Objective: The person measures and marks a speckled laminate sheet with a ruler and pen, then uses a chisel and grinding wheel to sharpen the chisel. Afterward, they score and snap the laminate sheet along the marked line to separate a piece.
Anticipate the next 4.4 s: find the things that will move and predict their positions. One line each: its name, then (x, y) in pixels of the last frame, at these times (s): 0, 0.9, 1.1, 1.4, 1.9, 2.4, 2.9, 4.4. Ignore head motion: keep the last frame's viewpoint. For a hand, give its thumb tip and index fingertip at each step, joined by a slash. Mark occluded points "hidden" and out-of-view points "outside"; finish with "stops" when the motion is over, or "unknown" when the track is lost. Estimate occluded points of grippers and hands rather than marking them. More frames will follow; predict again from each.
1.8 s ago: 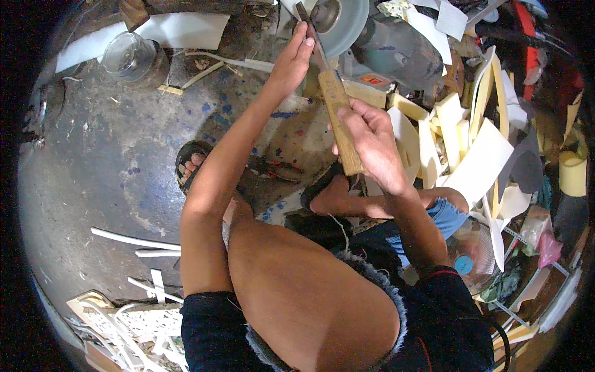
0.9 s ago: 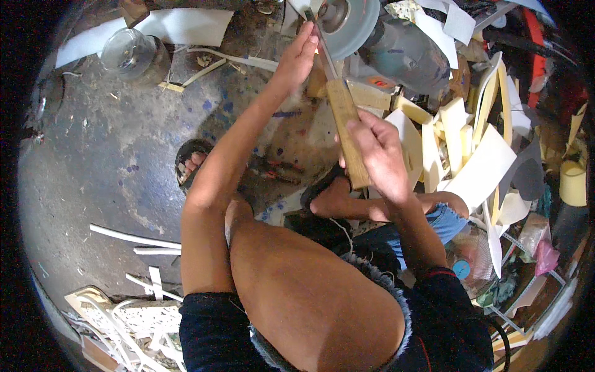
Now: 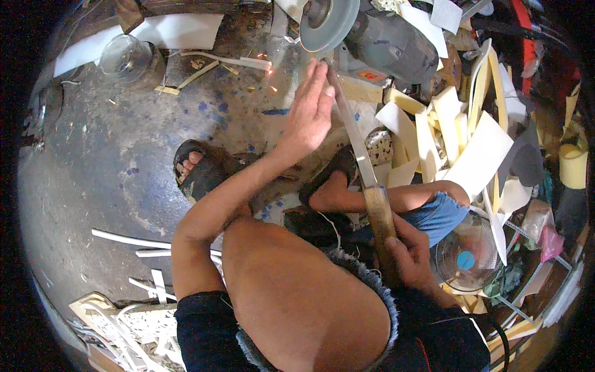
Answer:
long chisel blade with wooden handle: (374, 189) (319, 63) (318, 60) (322, 65) (347, 113) (369, 161) (371, 186) (334, 92)
left hand: (329, 88)/(321, 62) (301, 30)/(297, 19) (301, 29)/(297, 18) (303, 29)/(297, 19) (306, 34)/(303, 24) (318, 58)/(311, 41) (317, 79)/(307, 55) (305, 34)/(300, 24)
right hand: (386, 240)/(378, 214) (329, 88)/(318, 86) (327, 84)/(316, 82) (333, 91)/(322, 91) (365, 155)/(352, 140) (388, 213)/(377, 188) (390, 233)/(384, 204) (348, 126)/(335, 121)

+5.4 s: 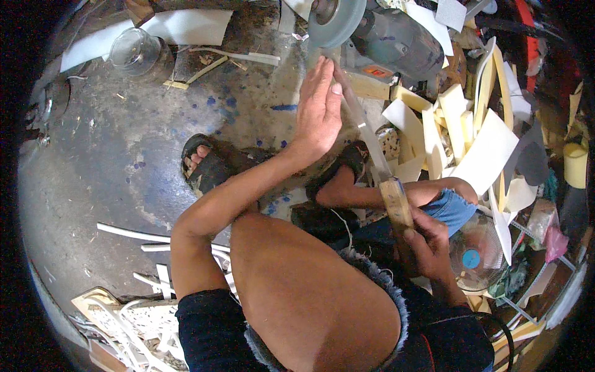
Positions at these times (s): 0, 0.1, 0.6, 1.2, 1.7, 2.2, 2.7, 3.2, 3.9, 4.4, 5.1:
long chisel blade with wooden handle: (389, 182) (376, 166) (325, 56) (329, 62) (356, 114) (378, 158) (387, 165) (350, 115) (317, 69) (306, 56) (308, 83)
left hand: (335, 85)/(326, 60) (324, 73)/(315, 51) (306, 28)/(301, 16) (311, 29)/(306, 20) (312, 37)/(310, 26) (328, 60)/(322, 45) (350, 136)/(318, 121) (355, 140)/(344, 143) (330, 92)/(314, 93) (325, 78)/(309, 81) (331, 111)/(313, 108)
right hand: (403, 230)/(397, 206) (395, 214)/(389, 189) (336, 79)/(325, 79) (343, 89)/(332, 90) (375, 156)/(361, 140) (395, 209)/(388, 184) (395, 196)/(387, 186) (348, 165)/(347, 138) (321, 55)/(321, 36) (305, 45)/(306, 29) (309, 55)/(312, 29)

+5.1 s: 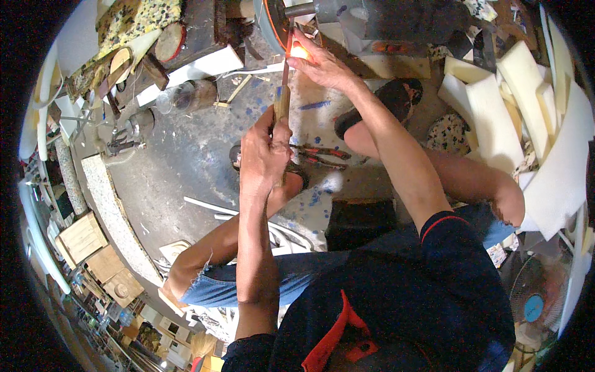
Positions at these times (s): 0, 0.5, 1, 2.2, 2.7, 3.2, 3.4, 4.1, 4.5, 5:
long chisel blade with wooden handle: (284, 91) (279, 128) (275, 159) (292, 58) (290, 60) (287, 93) (287, 110) (284, 166) (292, 181) (293, 65)
left hand: (286, 118)/(287, 115) (280, 162)/(281, 152) (277, 194)/(272, 175) (294, 80)/(296, 78) (293, 80)/(292, 80) (289, 120)/(292, 115) (289, 140)/(290, 132) (286, 200)/(285, 183) (290, 214)/(295, 205) (294, 89)/(297, 87)
right hand: (286, 62)/(295, 31) (283, 78)/(295, 35) (280, 93)/(293, 45) (294, 44)/(300, 22) (289, 47)/(295, 27) (286, 57)/(295, 30) (286, 58)/(293, 30) (284, 82)/(292, 45) (298, 93)/(306, 57) (294, 45)/(299, 27)

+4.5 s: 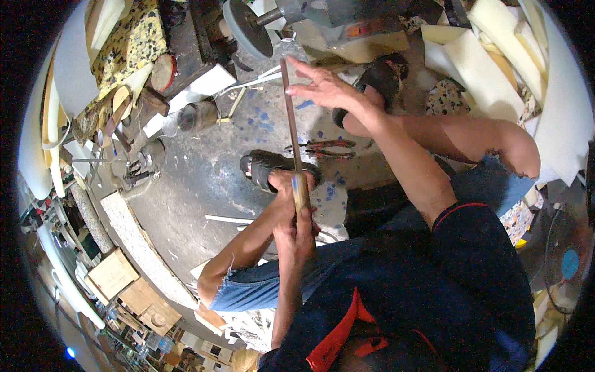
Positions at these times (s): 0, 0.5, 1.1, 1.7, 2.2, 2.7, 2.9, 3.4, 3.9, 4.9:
long chisel blade with wooden handle: (298, 174) (278, 68) (274, 62) (278, 86) (283, 119) (285, 152) (288, 174) (297, 101) (275, 66) (276, 83)
left hand: (301, 205)/(306, 198) (283, 89)/(286, 87) (281, 81)/(281, 79) (282, 107)/(286, 102) (289, 148)/(288, 135) (293, 183)/(292, 169) (294, 204)/(298, 198) (301, 128)/(300, 118) (282, 84)/(279, 80) (282, 103)/(284, 102)
right hand: (287, 92)/(289, 58) (275, 50)/(276, 33) (269, 51)/(271, 34) (267, 54)/(269, 34) (270, 60)/(271, 37) (272, 77)/(272, 49) (274, 93)/(271, 60) (289, 57)/(290, 40) (270, 44)/(270, 31) (267, 50)/(268, 33)

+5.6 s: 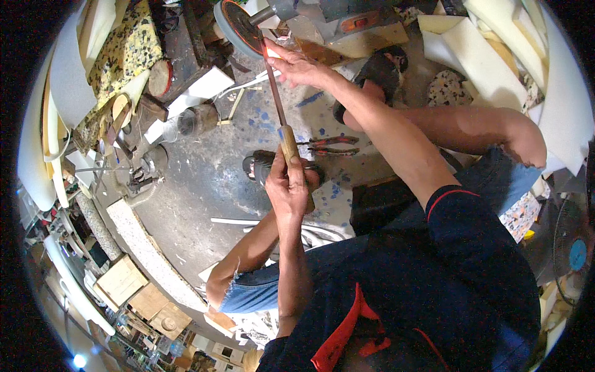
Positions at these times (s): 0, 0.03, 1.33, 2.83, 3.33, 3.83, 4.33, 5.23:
long chisel blade with wooden handle: (285, 128) (286, 130) (294, 89) (277, 86) (291, 126) (293, 150) (304, 151) (271, 64)
left hand: (294, 156)/(287, 140) (295, 158)/(287, 142) (299, 114)/(298, 107) (284, 110)/(285, 103) (298, 153)/(295, 140) (302, 181)/(300, 166) (310, 179)/(308, 170) (277, 81)/(277, 79)
right hand: (266, 61)/(266, 39) (267, 62)/(266, 40) (289, 41)/(292, 26) (265, 45)/(264, 30) (267, 54)/(267, 38) (270, 71)/(269, 48) (291, 61)/(293, 43) (265, 41)/(264, 28)

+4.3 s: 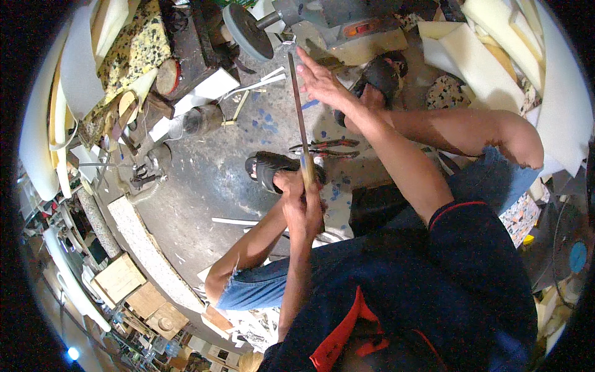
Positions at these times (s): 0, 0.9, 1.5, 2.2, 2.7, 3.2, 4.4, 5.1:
long chisel blade with wooden handle: (306, 154) (276, 69) (276, 70) (289, 118) (294, 143) (300, 180) (275, 65) (285, 101)
left hand: (311, 182)/(310, 174) (282, 87)/(281, 84) (283, 87)/(282, 85) (295, 143)/(289, 130) (301, 171)/(300, 158) (308, 206)/(304, 191) (283, 80)/(283, 78) (293, 123)/(290, 115)
right hand: (295, 68)/(298, 50) (270, 48)/(270, 34) (270, 49)/(271, 36) (273, 61)/(274, 45) (275, 75)/(275, 54) (289, 91)/(289, 69) (269, 44)/(269, 34) (270, 57)/(272, 43)

